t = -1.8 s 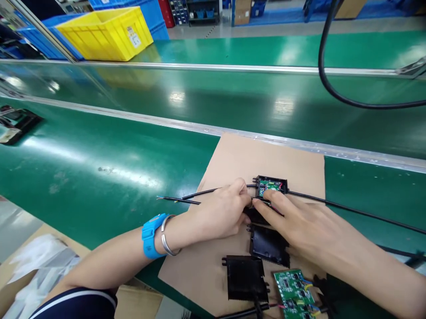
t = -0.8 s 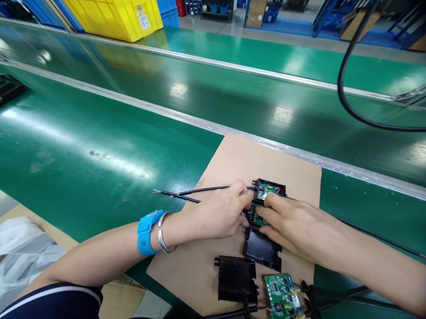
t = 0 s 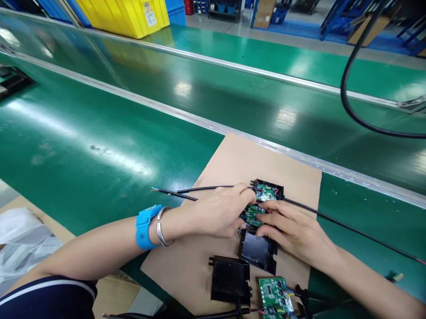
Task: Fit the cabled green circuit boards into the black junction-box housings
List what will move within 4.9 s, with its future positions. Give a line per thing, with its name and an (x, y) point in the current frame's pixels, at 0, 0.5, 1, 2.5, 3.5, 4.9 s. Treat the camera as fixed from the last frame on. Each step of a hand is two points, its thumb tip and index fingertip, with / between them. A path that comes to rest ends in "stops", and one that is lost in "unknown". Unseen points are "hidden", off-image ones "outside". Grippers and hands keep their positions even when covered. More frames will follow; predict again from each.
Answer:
green circuit board with black cables: (254, 215) (261, 218) (262, 225) (253, 219) (259, 225) (253, 217)
black junction-box housing: (256, 220) (264, 221) (263, 227) (254, 220) (260, 227) (254, 220)
left hand: (242, 223)/(253, 205) (256, 227)/(265, 210) (258, 228)/(257, 217) (249, 216)/(252, 203) (249, 219)/(253, 206) (240, 219)/(242, 220)
right hand: (262, 230)/(257, 218) (256, 232)/(275, 216) (269, 241)/(278, 217) (278, 226)/(277, 232) (266, 214)/(263, 215) (251, 238)/(248, 238)

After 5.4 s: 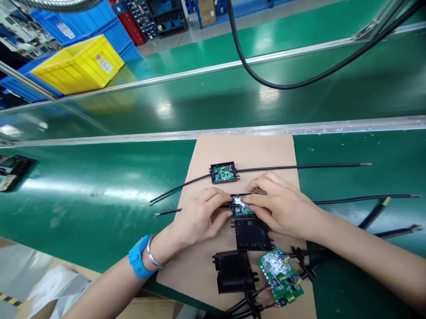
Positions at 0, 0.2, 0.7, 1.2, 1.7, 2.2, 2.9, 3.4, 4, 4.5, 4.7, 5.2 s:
green circuit board with black cables: (243, 207) (243, 210) (246, 210) (242, 201) (243, 204) (236, 202) stops
black junction-box housing: (244, 207) (244, 209) (246, 209) (242, 203) (244, 204) (236, 202) stops
left hand: (229, 213)/(232, 201) (236, 219)/(238, 204) (238, 217)/(238, 207) (233, 207)/(233, 206) (230, 208)/(232, 206) (210, 197)/(214, 183) (218, 188)/(220, 168) (223, 186)/(221, 171) (226, 188)/(223, 171) (224, 184)/(220, 173) (223, 184)/(223, 171) (225, 186)/(229, 176)
right hand: (254, 204)/(244, 203) (246, 209)/(245, 206) (248, 208)/(247, 208) (237, 218)/(239, 209) (244, 224)/(240, 208) (244, 186)/(236, 182) (224, 178)/(225, 176) (225, 178)/(227, 174) (227, 179)/(228, 174) (222, 189)/(223, 184) (223, 181)/(224, 180) (238, 180)/(234, 174)

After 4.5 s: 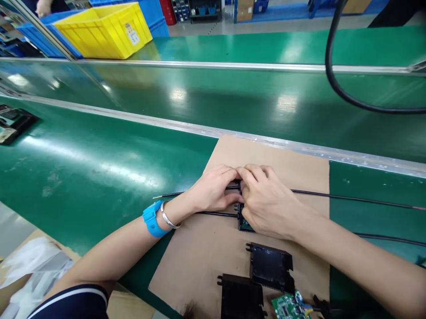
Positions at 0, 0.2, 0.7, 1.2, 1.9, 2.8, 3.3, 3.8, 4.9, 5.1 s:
green circuit board with black cables: (290, 308) (290, 308) (290, 308) (290, 308) (290, 308) (285, 244) (288, 256) (289, 262) (281, 249) (278, 247)
left hand: (245, 196)/(242, 182) (243, 195)/(246, 181) (245, 198)/(251, 187) (246, 200)/(257, 192) (251, 203)/(266, 194) (313, 305)/(315, 280) (191, 267)/(234, 226) unknown
right hand: (243, 201)/(242, 194) (246, 193)/(245, 190) (263, 195)/(255, 186) (293, 196)/(281, 179) (293, 212)/(283, 192) outside/(347, 286) unknown

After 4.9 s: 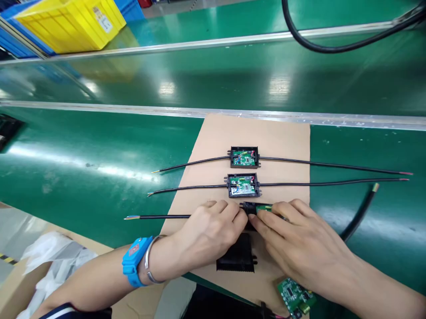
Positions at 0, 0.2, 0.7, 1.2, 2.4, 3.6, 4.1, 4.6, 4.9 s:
black junction-box housing: (253, 218) (253, 218) (265, 218) (262, 217) (264, 217) (266, 214) (268, 216) (268, 218) (265, 218)
left hand: (232, 222)/(240, 220) (234, 220)/(239, 223) (251, 230)/(253, 218) (253, 227)/(250, 212) (268, 227)/(269, 206) (267, 217)/(266, 203) (264, 212)/(262, 202) stops
right hand: (265, 233)/(254, 224) (261, 234)/(260, 234) (283, 229)/(270, 205) (276, 220)/(265, 205) unknown

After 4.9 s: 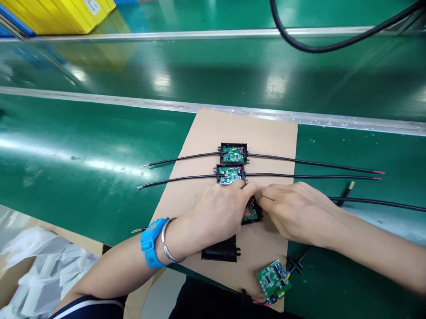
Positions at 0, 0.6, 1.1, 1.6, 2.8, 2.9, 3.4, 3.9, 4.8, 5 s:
green circuit board with black cables: (250, 211) (248, 211) (244, 212) (243, 213) (247, 216) (248, 215) (248, 216) (246, 216) stops
left hand: (246, 207)/(250, 197) (247, 224)/(247, 200) (247, 226)/(243, 200) (244, 227)/(246, 199) (248, 225)/(250, 203) (249, 225)/(251, 203) (248, 221)/(253, 204) (247, 220)/(247, 200) (242, 232)/(243, 204) (242, 234)/(243, 204)
right hand: (273, 207)/(271, 213) (266, 216)/(257, 207) (257, 216)/(248, 208) (256, 217)/(249, 205) (272, 221)/(261, 198) (277, 217)/(269, 209) (274, 222)/(269, 225) (272, 221)/(263, 212) (248, 207)/(246, 203) (250, 207)/(247, 204)

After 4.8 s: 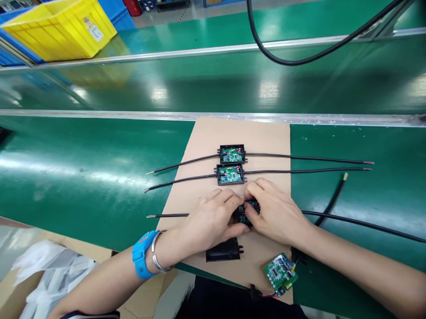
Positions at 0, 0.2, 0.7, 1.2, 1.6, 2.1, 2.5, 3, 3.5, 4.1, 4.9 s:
left hand: (247, 228)/(245, 201) (247, 230)/(245, 201) (237, 225)/(246, 211) (238, 223)/(245, 213) (236, 221)/(244, 216) (234, 221)/(242, 208) (231, 223)/(244, 210) (236, 220)/(242, 211) (214, 183)/(218, 175) (223, 169)/(225, 152) (255, 303)/(255, 257)
right hand: (250, 204)/(248, 201) (252, 204)/(249, 201) (253, 200)/(252, 199) (254, 219)/(252, 215) (257, 218)/(255, 218) (263, 211)/(256, 210) (258, 212)/(251, 206) (253, 220)/(245, 213) (228, 188)/(225, 178) (230, 163)/(226, 156) (299, 283)/(281, 261)

